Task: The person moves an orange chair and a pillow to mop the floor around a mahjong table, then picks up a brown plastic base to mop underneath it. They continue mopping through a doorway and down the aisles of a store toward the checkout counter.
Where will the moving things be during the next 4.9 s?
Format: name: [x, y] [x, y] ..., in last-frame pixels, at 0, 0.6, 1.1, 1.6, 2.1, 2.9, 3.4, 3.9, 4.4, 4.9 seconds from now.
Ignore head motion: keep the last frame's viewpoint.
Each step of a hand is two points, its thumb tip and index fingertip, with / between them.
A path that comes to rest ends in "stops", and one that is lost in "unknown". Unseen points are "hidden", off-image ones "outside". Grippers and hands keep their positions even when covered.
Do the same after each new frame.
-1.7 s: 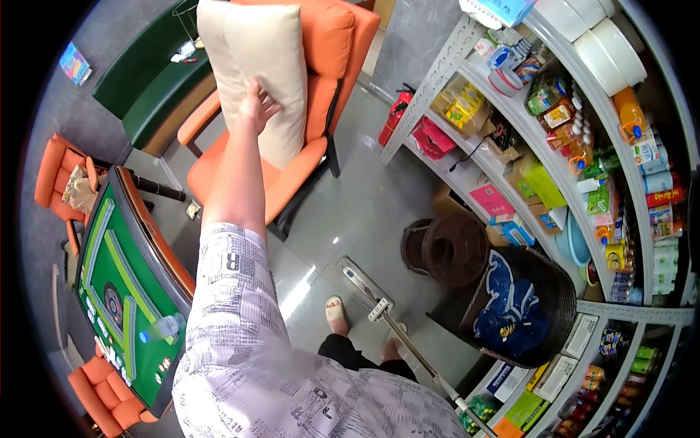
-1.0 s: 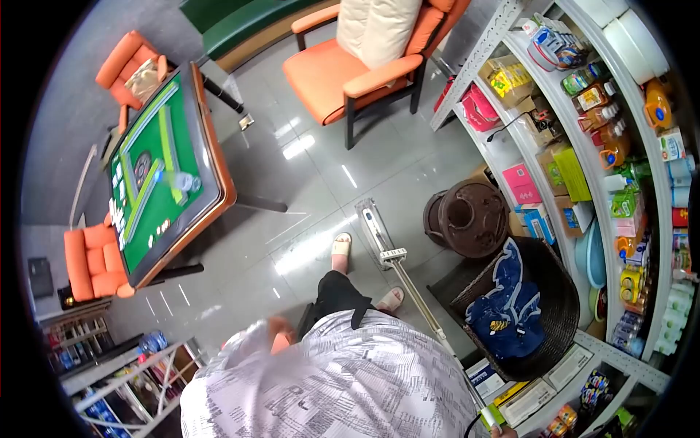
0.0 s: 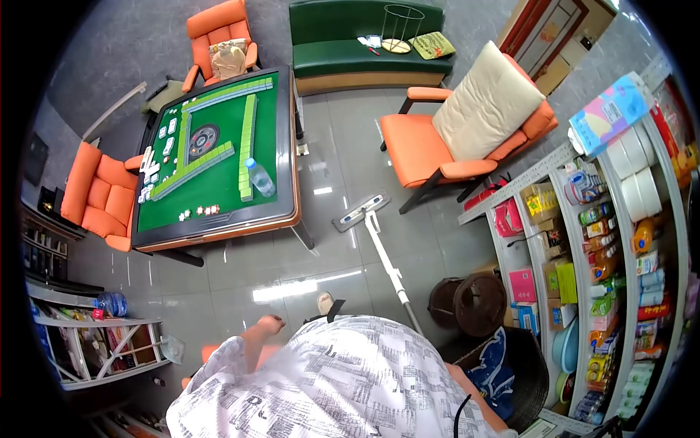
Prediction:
white flat mop: [392, 272] [377, 166] [368, 110] [375, 151] [395, 224] [374, 140] [382, 164] [386, 182] [388, 166] [387, 162]
left hand: [284, 324]/[279, 321] [265, 323]/[262, 331] [338, 325]/[336, 330] [304, 348]/[305, 348] [290, 343]/[286, 341] [322, 313]/[318, 312] [317, 344]/[308, 342] [305, 318]/[302, 317] [311, 323]/[304, 324] [303, 324]/[299, 325]
right hand: [438, 356]/[429, 365] [413, 215]/[409, 228] [400, 150]/[403, 152] [430, 198]/[432, 194] [468, 297]/[475, 285] [415, 184]/[409, 169] [445, 213]/[435, 194] [449, 242]/[447, 224] [439, 215]/[441, 220] [434, 210]/[433, 205]

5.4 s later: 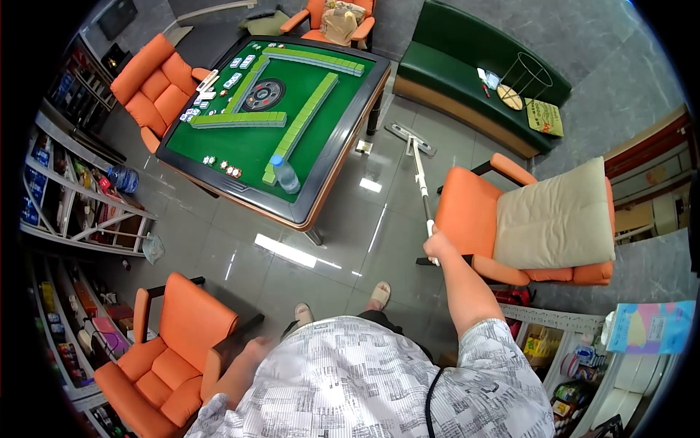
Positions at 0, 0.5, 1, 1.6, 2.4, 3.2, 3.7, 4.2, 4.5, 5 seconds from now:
white flat mop: [422, 184] [400, 263] [422, 221] [422, 188] [449, 276] [386, 196] [442, 274] [412, 232] [422, 260] [376, 346]
left hand: [272, 343]/[270, 340] [255, 336]/[253, 331] [367, 278]/[371, 258] [433, 223]/[426, 216] [468, 326]/[468, 321] [393, 231]/[385, 225] [464, 316]/[462, 310] [422, 265]/[414, 259] [427, 300]/[430, 294] [368, 385]/[375, 385]
right hand: [431, 247]/[436, 227] [421, 364]/[430, 339] [454, 310]/[458, 288] [474, 248]/[467, 231] [523, 366]/[518, 353] [429, 269]/[427, 257] [521, 358]/[516, 341] [470, 312]/[469, 296] [470, 358]/[472, 342] outside

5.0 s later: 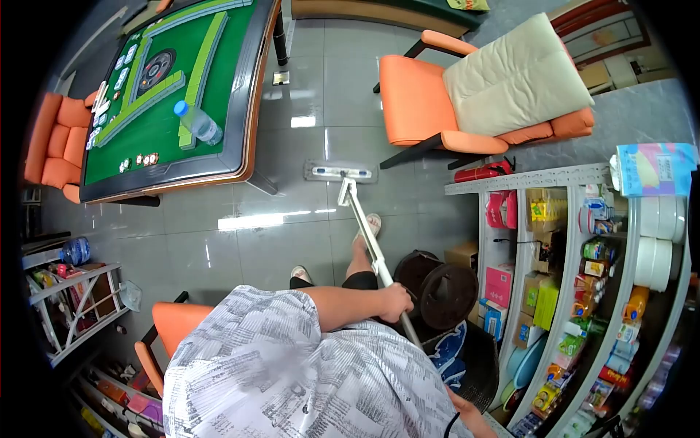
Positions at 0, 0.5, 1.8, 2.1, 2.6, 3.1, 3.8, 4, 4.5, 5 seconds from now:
white flat mop: [382, 268] [378, 295] [374, 358] [329, 340] [399, 358] [403, 355] [422, 364] [424, 368] [420, 363] [422, 351]
left hand: [395, 316]/[402, 312] [399, 339]/[398, 332] [403, 390]/[400, 379] [358, 356]/[360, 350] [427, 379]/[428, 372] [420, 371]/[423, 363] [434, 370]/[440, 362] [440, 371]/[446, 365] [442, 363]/[448, 355] [447, 351]/[451, 343]
right hand: [445, 397]/[443, 381] [434, 412]/[426, 404] [462, 431]/[457, 423] [425, 411]/[420, 401] [486, 433]/[483, 421] [485, 432]/[481, 421] outside/[506, 424] outside/[515, 430] [531, 437]/[522, 427] [546, 419]/[535, 411]

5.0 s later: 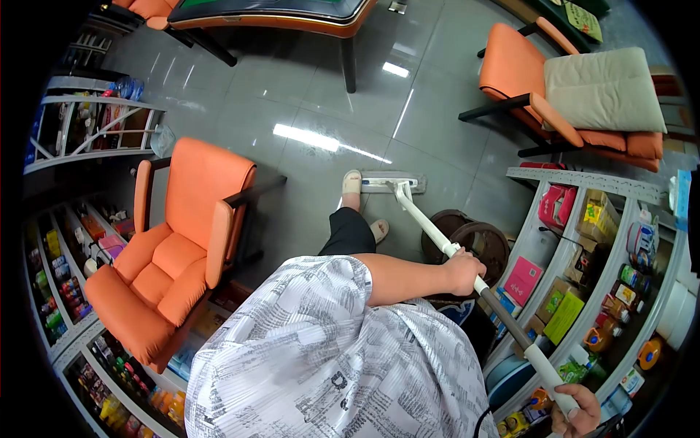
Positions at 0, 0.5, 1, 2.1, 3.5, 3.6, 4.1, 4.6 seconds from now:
white flat mop: [453, 254] [448, 260] [441, 266] [372, 236] [453, 190] [444, 175] [371, 170] [295, 149]
left hand: [468, 287]/[476, 281] [460, 294]/[467, 288] [450, 300]/[460, 293] [386, 273]/[396, 267] [458, 222]/[464, 215] [458, 206]/[458, 199] [424, 206]/[414, 201] [333, 190]/[341, 177]
right hand: [576, 405]/[560, 394] [540, 423]/[539, 398] [528, 427]/[524, 403] [444, 398]/[453, 370] [500, 357]/[511, 323] [503, 345]/[510, 308] [486, 386]/[479, 334] [366, 323]/[365, 272]

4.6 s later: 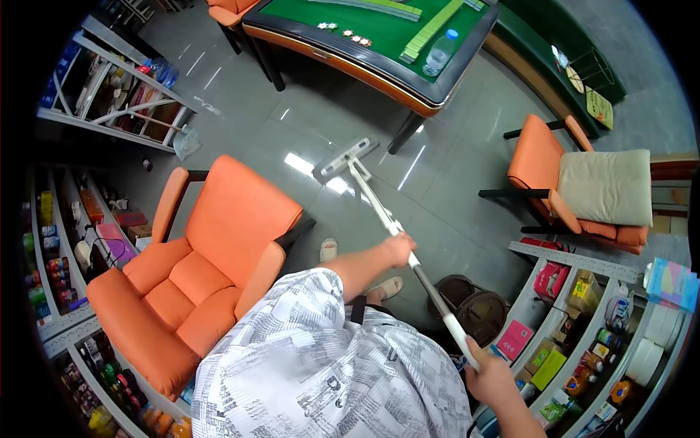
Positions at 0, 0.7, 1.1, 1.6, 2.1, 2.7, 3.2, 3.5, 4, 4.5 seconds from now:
white flat mop: [393, 228] [368, 224] [362, 210] [348, 123] [347, 102] [327, 211] [243, 136] [213, 105] [184, 103] [151, 55]
left hand: [402, 261]/[408, 251] [393, 278]/[402, 259] [395, 268]/[406, 253] [389, 188]/[380, 154] [306, 299]/[286, 285] [276, 329]/[263, 319] [285, 260]/[281, 257] [243, 145]/[267, 144] [191, 160]/[193, 158] [148, 72]/[156, 74]
right hand: [469, 371]/[471, 339] [425, 369]/[436, 341] [421, 356]/[425, 331] [414, 224]/[421, 186] [413, 165]/[398, 134] [440, 305]/[426, 258] [321, 173]/[317, 159] [250, 146]/[249, 152] [234, 65]/[239, 76] [209, 24]/[210, 33]

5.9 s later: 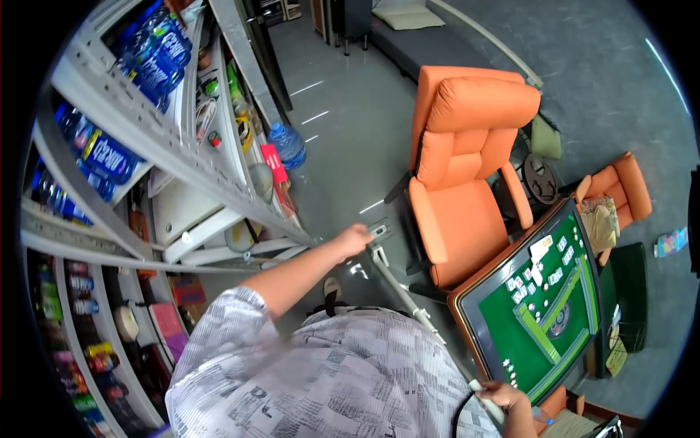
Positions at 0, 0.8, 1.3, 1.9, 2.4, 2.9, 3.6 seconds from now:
white flat mop: [422, 318] [426, 313] [410, 319] [410, 321] [395, 321] [393, 302] [411, 302]
orange armchair: [465, 175] [471, 159] [467, 136] [447, 103] stops
left hand: [374, 235]/[369, 231] [450, 123]/[452, 118] [438, 101]/[438, 86] [374, 152]/[366, 135] [339, 251]/[336, 240] [370, 300]/[366, 285] [405, 340]/[394, 319]
right hand: [478, 396]/[476, 387] [460, 404]/[459, 407] [432, 414]/[429, 416] [430, 412]/[430, 417] [411, 432]/[419, 435] [417, 415]/[421, 425] [429, 411]/[416, 415]

